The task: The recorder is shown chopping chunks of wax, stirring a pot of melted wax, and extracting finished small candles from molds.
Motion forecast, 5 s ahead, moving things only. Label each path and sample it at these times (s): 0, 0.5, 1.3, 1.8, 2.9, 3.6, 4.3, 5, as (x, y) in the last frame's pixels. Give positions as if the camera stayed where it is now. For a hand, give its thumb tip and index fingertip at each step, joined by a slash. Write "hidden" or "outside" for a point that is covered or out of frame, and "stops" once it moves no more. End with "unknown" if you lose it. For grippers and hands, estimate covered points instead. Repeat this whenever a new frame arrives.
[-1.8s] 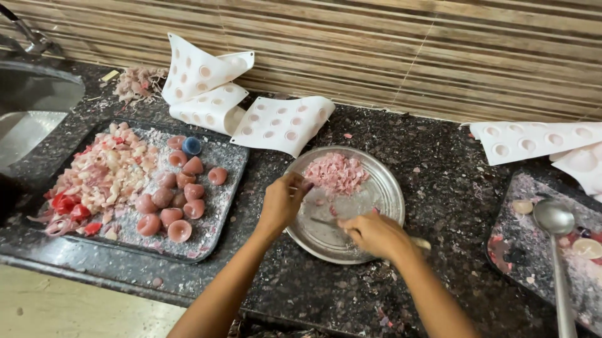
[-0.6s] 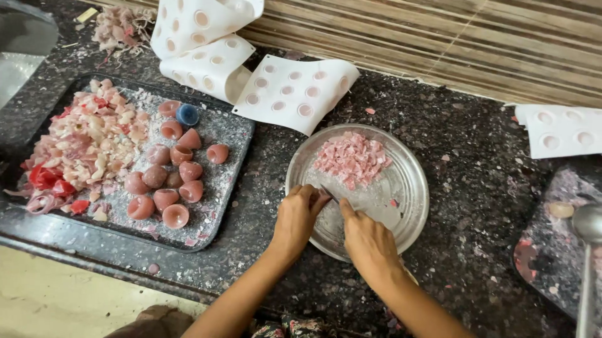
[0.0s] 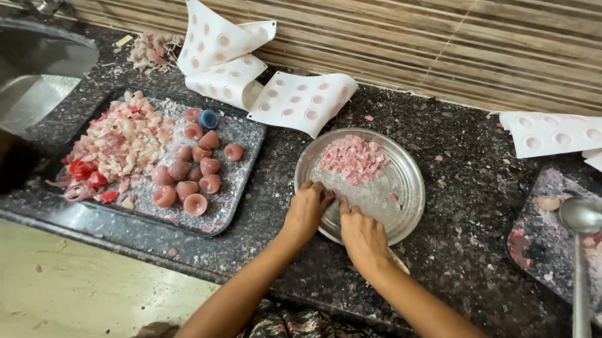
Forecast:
knife with cream handle: (367, 229) (382, 212) (360, 204) (369, 222) (377, 205) (373, 200) (362, 214) (368, 205)
small pink wax chunk: (328, 194) (331, 198) (328, 191) (328, 191) (319, 197) (332, 185) (325, 179) (330, 182)
left hand: (330, 198)/(322, 194) (331, 201)/(326, 195) (328, 199)/(320, 184) (331, 195)/(318, 186) (319, 195)/(322, 190) (333, 185)/(322, 185) (329, 182)/(324, 178) (330, 188)/(324, 176)
right hand: (353, 218)/(347, 195) (367, 205)/(347, 196) (350, 204)/(348, 190) (352, 211)/(352, 203) (361, 201)/(360, 206) (365, 204)/(366, 208) (351, 205)/(351, 202) (362, 198)/(361, 189)

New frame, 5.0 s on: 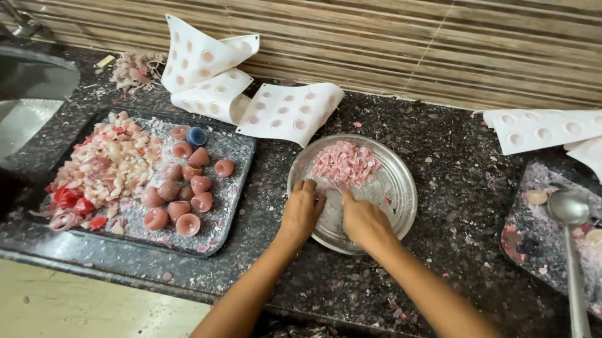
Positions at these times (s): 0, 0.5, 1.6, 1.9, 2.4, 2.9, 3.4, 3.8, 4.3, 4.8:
knife with cream handle: (359, 212) (355, 218) (350, 223) (344, 212) (355, 216) (359, 207) (359, 215) (359, 223) (362, 215) (366, 211)
right hand: (353, 206)/(352, 196) (347, 216)/(346, 202) (337, 211)/(339, 203) (338, 207)/(336, 201) (349, 213)/(349, 204) (352, 212)/(348, 186) (351, 213)/(345, 186) (348, 217)/(345, 198) (354, 212)/(353, 197) (357, 211)/(356, 195)

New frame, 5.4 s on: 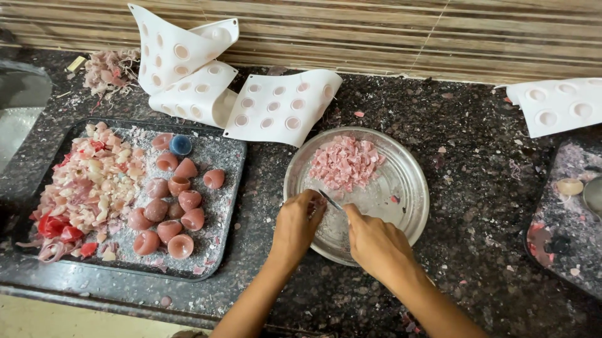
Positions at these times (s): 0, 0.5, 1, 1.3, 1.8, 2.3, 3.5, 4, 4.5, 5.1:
knife with cream handle: (367, 230) (367, 232) (365, 226) (363, 220) (363, 234) (363, 230) (349, 226) hidden hidden (337, 228)
left hand: (325, 208)/(317, 201) (322, 206)/(319, 201) (322, 204)/(320, 200) (322, 203)/(319, 199) (322, 202)/(317, 200) (321, 203)/(316, 201) (298, 210)/(304, 185) (300, 206)/(295, 188) (302, 205)/(293, 184) (242, 267)/(231, 254)
right hand: (354, 227)/(352, 205) (350, 225)/(348, 207) (357, 224)/(348, 203) (348, 215)/(340, 198) (358, 228)/(355, 219) (348, 222)/(354, 221) (349, 228)/(356, 215) unknown

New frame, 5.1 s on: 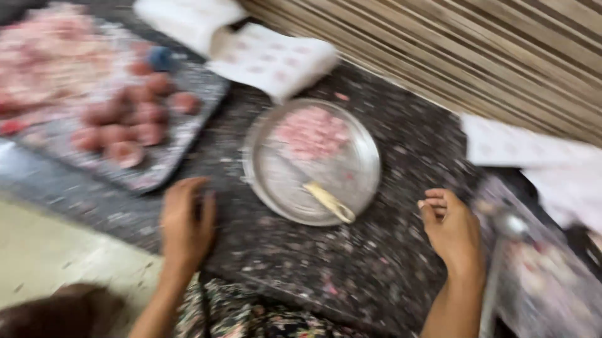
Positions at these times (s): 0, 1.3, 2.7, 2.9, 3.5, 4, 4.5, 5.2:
long steel ladle: (495, 272) (124, 201) (19, 277) (31, 278) outside outside (40, 278) outside
left hand: (209, 196)/(203, 180) outside outside outside outside outside outside outside
right hand: (424, 205)/(431, 197) (169, 215)/(159, 200) (33, 268)/(43, 270) (45, 268)/(47, 279) outside (12, 273)/(11, 269) (50, 268)/(53, 275) outside

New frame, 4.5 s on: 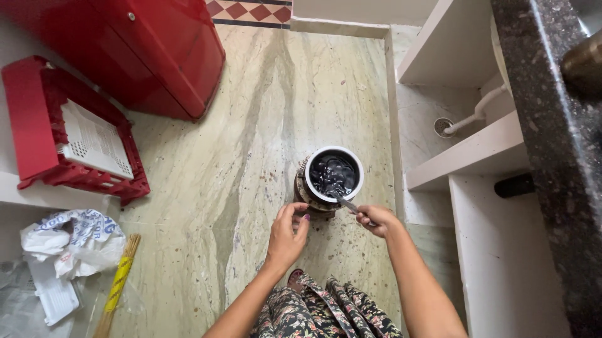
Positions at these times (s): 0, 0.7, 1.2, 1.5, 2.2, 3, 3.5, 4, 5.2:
long steel ladle: (346, 204) (345, 178) (348, 189) (339, 198) (331, 191) (319, 195) (318, 194) (337, 188) (338, 212)
left hand: (306, 217)/(305, 206) (303, 215)/(302, 205) (296, 204)/(295, 196) (295, 204)/(293, 196) (296, 205)/(295, 196) (289, 204)/(287, 194) (294, 205)/(292, 194) (298, 209)/(298, 198) (299, 209)/(299, 200)
right hand: (358, 209)/(351, 212) (358, 195)/(357, 193) (356, 199)/(357, 198) (348, 204)/(346, 207) (339, 206)/(338, 204) (327, 201)/(326, 204) (329, 208)/(326, 205) (349, 204)/(346, 199) (346, 226)/(342, 222)

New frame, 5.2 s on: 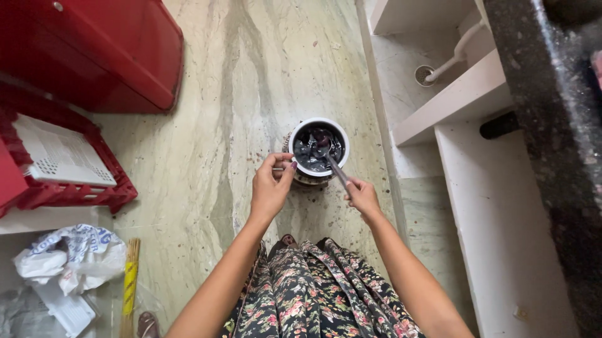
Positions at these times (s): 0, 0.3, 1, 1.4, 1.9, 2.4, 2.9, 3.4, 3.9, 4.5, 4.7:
long steel ladle: (337, 169) (324, 158) (299, 166) (316, 162) (334, 154) (324, 144) (327, 163) (331, 143) (330, 177) (339, 152) (336, 143)
left hand: (291, 166)/(290, 157) (285, 169)/(288, 164) (283, 164)/(284, 159) (292, 158)/(293, 155) (296, 155)/(296, 151) stops
right hand: (347, 182)/(343, 179) (333, 172)/(330, 169) (292, 179)/(292, 181) (328, 176)/(328, 170) (347, 165)/(346, 165) (337, 158)/(335, 154) (343, 173)/(341, 174) (343, 157)/(341, 155) (343, 182)/(340, 184) (355, 171)/(347, 160) (352, 160)/(348, 155)

